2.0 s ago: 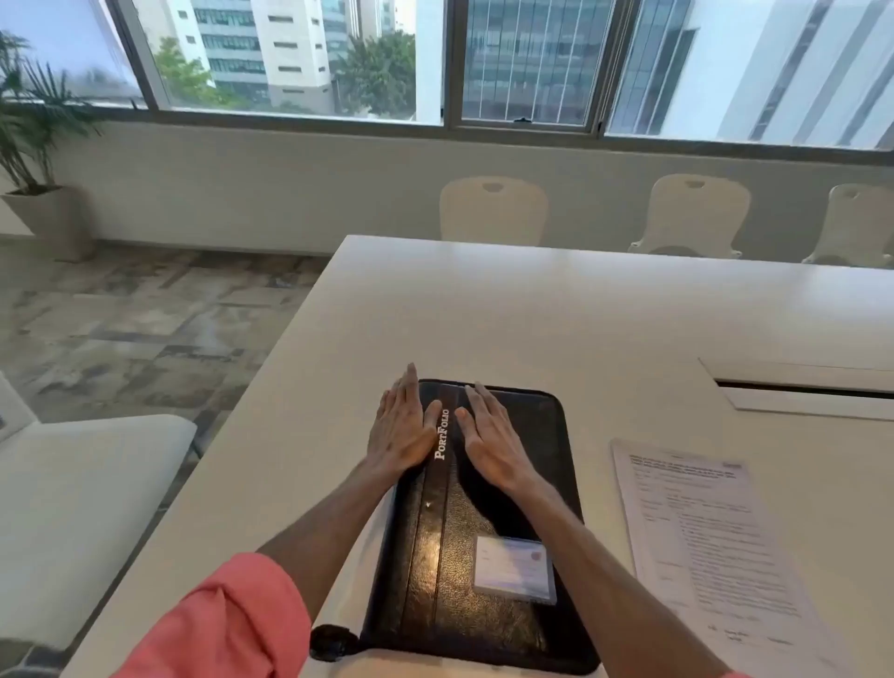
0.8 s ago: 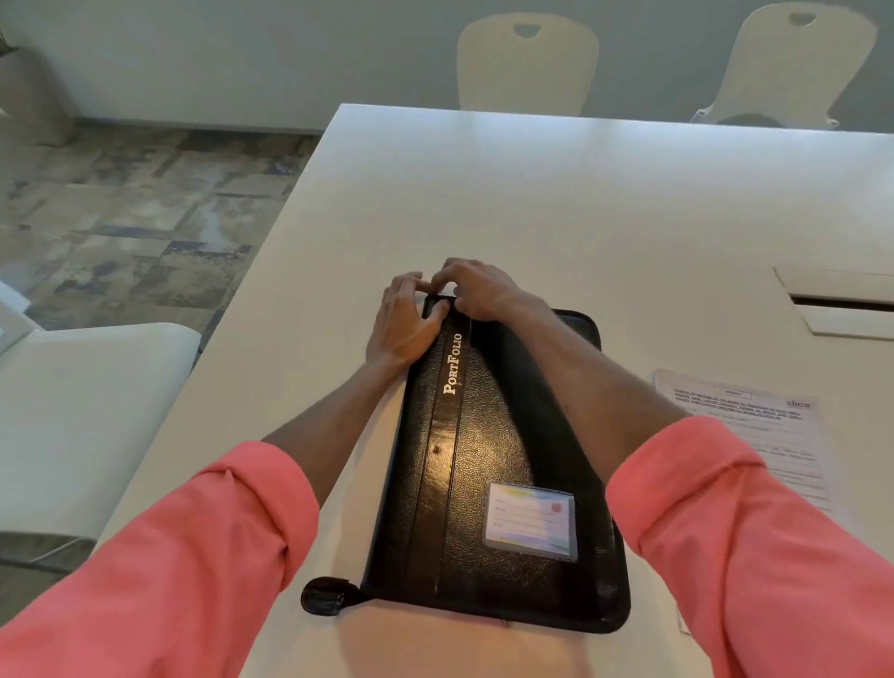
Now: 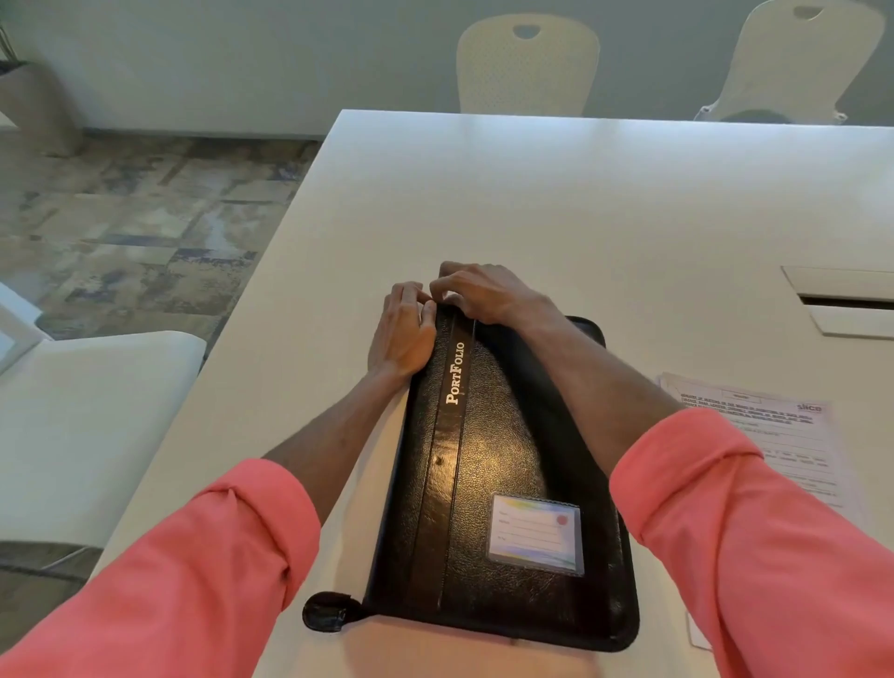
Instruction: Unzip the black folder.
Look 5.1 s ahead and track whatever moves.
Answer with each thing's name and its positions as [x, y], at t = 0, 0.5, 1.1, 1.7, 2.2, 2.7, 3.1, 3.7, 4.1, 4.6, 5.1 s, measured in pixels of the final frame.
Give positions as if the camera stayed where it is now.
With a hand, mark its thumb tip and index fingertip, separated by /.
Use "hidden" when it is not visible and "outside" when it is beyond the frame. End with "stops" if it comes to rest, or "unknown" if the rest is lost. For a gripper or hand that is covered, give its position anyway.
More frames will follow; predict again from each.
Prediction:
black zippered portfolio folder: [506, 466] [502, 462] [501, 459] [502, 446] [501, 429] [501, 429] [503, 429] [505, 434] [508, 437] [506, 444] [506, 446]
left hand: [428, 300]/[425, 297] [428, 302]/[428, 302] [427, 303]/[428, 301] [531, 398]/[530, 343] [533, 383]/[530, 332] [536, 386]/[531, 335] [503, 401]/[493, 353] [472, 438]/[469, 381] stops
right hand: [443, 296]/[440, 303] [505, 296]/[502, 303] [612, 326]/[607, 326] [609, 333]/[607, 335] [614, 391]/[614, 388] [633, 483]/[633, 484] [639, 512]/[638, 509] [637, 611]/[643, 623] [532, 626]/[540, 640] [451, 619]/[457, 622] [395, 626]/[408, 628]

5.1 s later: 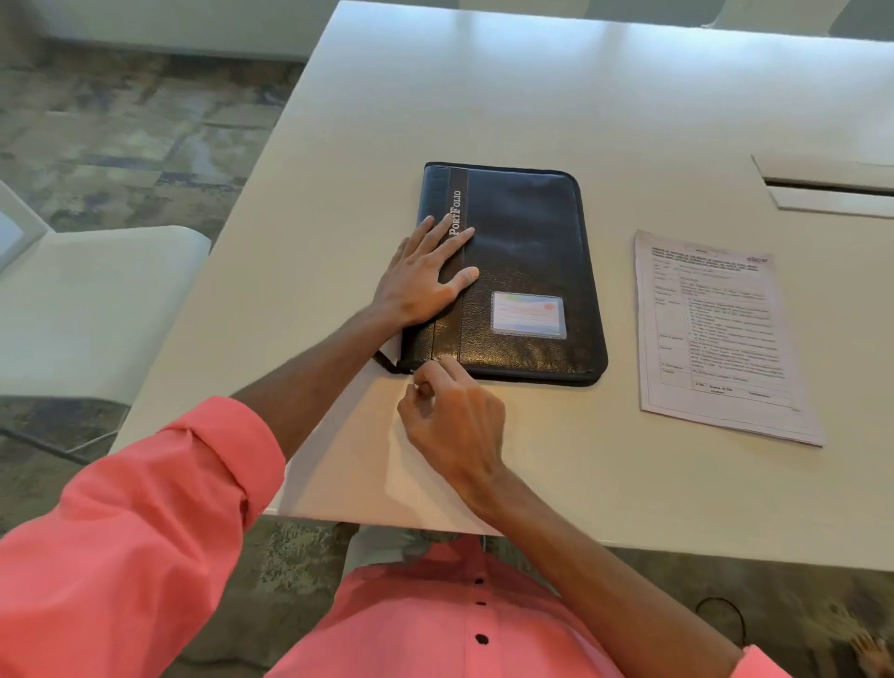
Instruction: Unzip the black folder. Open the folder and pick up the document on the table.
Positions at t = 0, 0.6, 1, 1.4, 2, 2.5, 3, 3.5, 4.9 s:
black zippered portfolio folder: [503, 271] [504, 270] [508, 270] [507, 270] [503, 270] [518, 269] [502, 245] [453, 250] [418, 272]
left hand: [473, 267]/[468, 226] [476, 265]/[467, 226] [476, 265]/[468, 228] [476, 265]/[468, 226] [479, 255]/[449, 209] [488, 245]/[462, 198] [573, 88]/[531, 38] [377, 110]/[386, 29] [305, 204]/[246, 190]
right hand: [413, 387]/[423, 392] [413, 398]/[417, 397] [394, 396]/[401, 394] [442, 344]/[458, 368] [588, 263]/[601, 259] [603, 248]/[601, 253] [581, 108]/[530, 122] [443, 139]/[429, 132] [502, 242]/[509, 247]

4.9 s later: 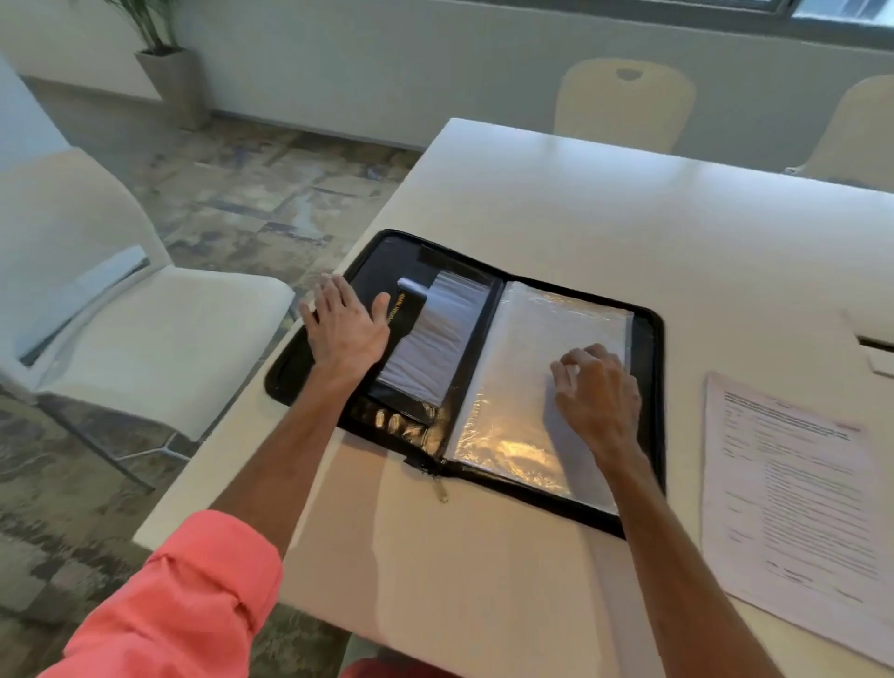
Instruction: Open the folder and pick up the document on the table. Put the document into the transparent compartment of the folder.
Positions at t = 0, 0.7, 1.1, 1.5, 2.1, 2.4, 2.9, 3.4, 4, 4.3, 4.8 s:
printed paper document: [796, 503] [796, 503] [785, 510] [781, 508] [868, 429] outside outside [779, 293] [588, 266] [601, 266] [688, 224]
left hand: [383, 296]/[335, 276] [678, 377]/[661, 323] [733, 430]/[722, 398] [733, 432]/[709, 431] [786, 374]/[789, 377] [842, 317]/[866, 321] [813, 364]/[825, 359] [695, 275]/[703, 279] [531, 259]/[543, 257] [528, 252]/[533, 255] [552, 323]/[557, 301]
right hand: [561, 362]/[567, 366] [745, 419]/[758, 406] [850, 488]/[881, 496] [858, 493]/[873, 500] outside outside outside [809, 336]/[811, 314] [629, 281]/[621, 277] [644, 279]/[638, 277] [690, 269]/[694, 261]

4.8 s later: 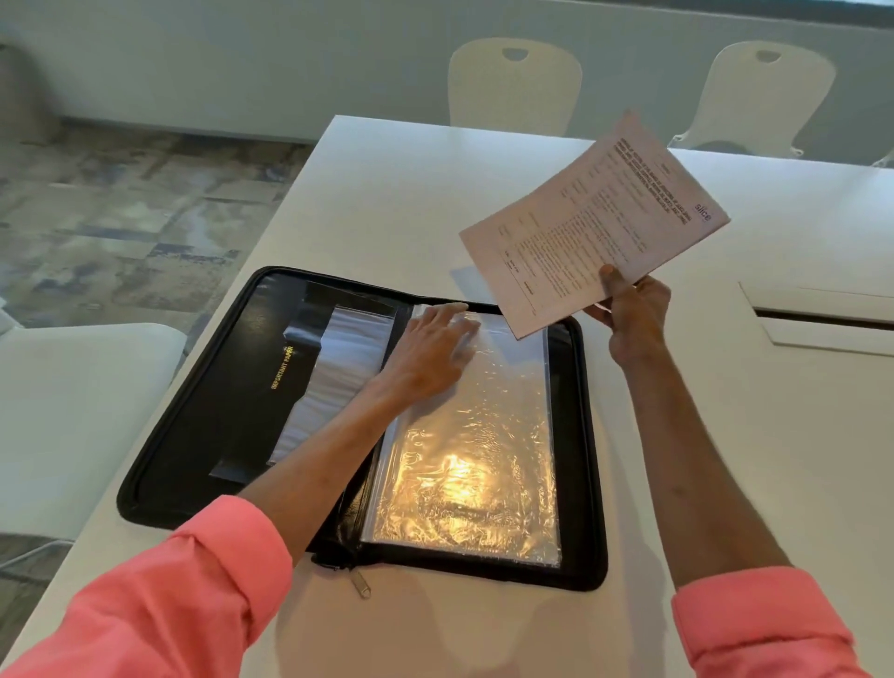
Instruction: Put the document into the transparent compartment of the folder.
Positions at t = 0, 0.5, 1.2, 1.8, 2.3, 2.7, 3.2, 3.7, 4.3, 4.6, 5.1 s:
printed paper document: [594, 226] [591, 215] [579, 173] [542, 181] [518, 215] [531, 194] [530, 199] [519, 231] [511, 229] [511, 232] [501, 252]
left hand: [471, 347]/[474, 320] [460, 348]/[464, 333] [484, 333]/[473, 327] [489, 331]/[480, 318] [481, 323]/[477, 317] [494, 323]/[497, 310] [491, 316]/[493, 303] [467, 315]/[461, 316] [413, 303]/[414, 298] [415, 298]/[415, 294] [443, 307]/[439, 302]
right hand: [603, 272]/[605, 262] [596, 260]/[598, 252] [587, 225]/[587, 220] [560, 229]/[558, 227] [550, 240]/[547, 236] [559, 230]/[555, 227] [561, 231]/[556, 228] [555, 250]/[552, 243] [549, 248]/[545, 243] [547, 248]/[543, 243] [535, 257]/[530, 252]

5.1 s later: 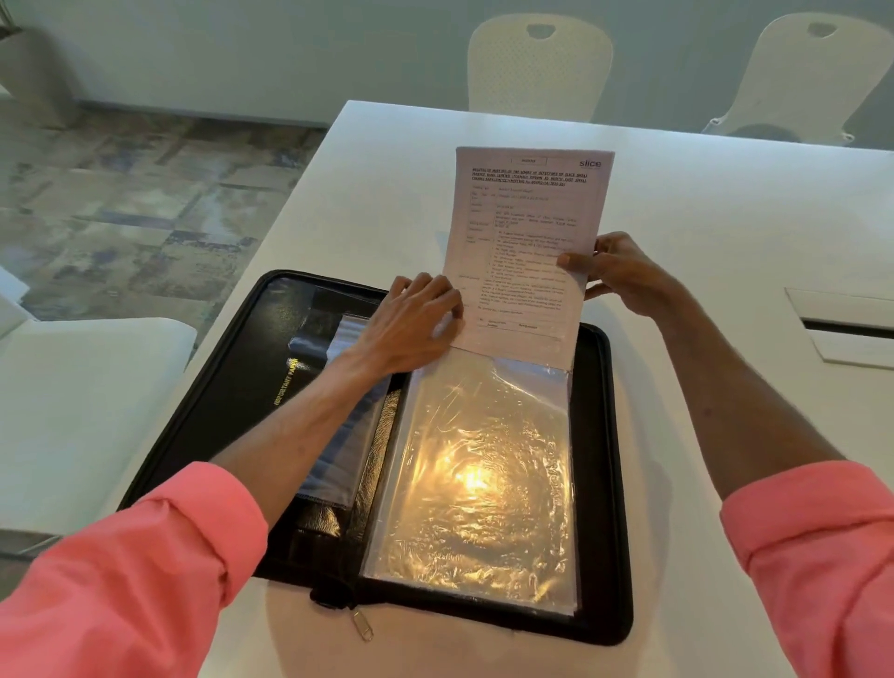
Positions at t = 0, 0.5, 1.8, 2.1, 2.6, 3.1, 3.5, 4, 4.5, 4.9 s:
printed paper document: [522, 256] [516, 257] [503, 309] [504, 310] [497, 339] [494, 372] [493, 381] [488, 426] [482, 458] [482, 463]
left hand: [458, 317]/[453, 309] [544, 314]/[534, 311] [491, 315]/[485, 316] [485, 318]/[485, 316] stops
right hand: [559, 263]/[554, 256] [559, 260]/[555, 255] [550, 269]/[541, 268] [552, 272]/[544, 263] [545, 263]/[541, 258] [555, 296]/[538, 289] [540, 283]/[525, 280] [524, 309]/[515, 316] [527, 327]/[516, 339] [526, 319]/[518, 325]

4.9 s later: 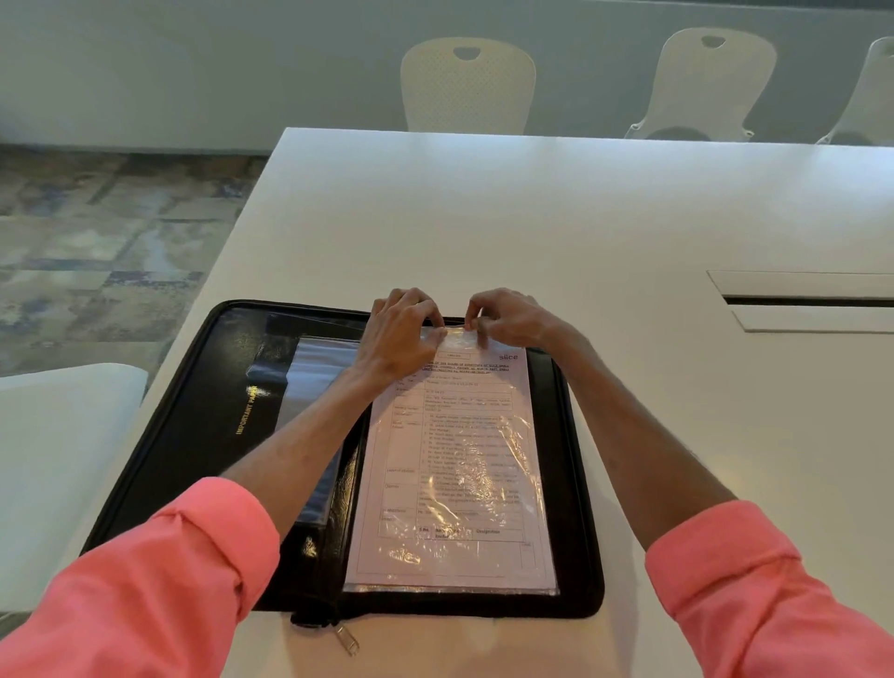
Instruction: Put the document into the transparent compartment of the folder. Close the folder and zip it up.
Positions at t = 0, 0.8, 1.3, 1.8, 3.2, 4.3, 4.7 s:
black zippered portfolio folder: [352, 450] [352, 450] [367, 459] [360, 472] [481, 431] [478, 435] [475, 440]
left hand: [442, 331]/[437, 325] [315, 383]/[300, 345] [162, 454]/[138, 428] [62, 413]/[96, 398] [494, 448]/[493, 397] [352, 536]/[366, 539] [342, 588]/[349, 575]
right hand: [480, 322]/[473, 329] [353, 390]/[342, 384] [248, 466]/[243, 416] [239, 461]/[232, 411] [557, 426]/[569, 413] [360, 574]/[385, 566] [365, 600]/[381, 601]

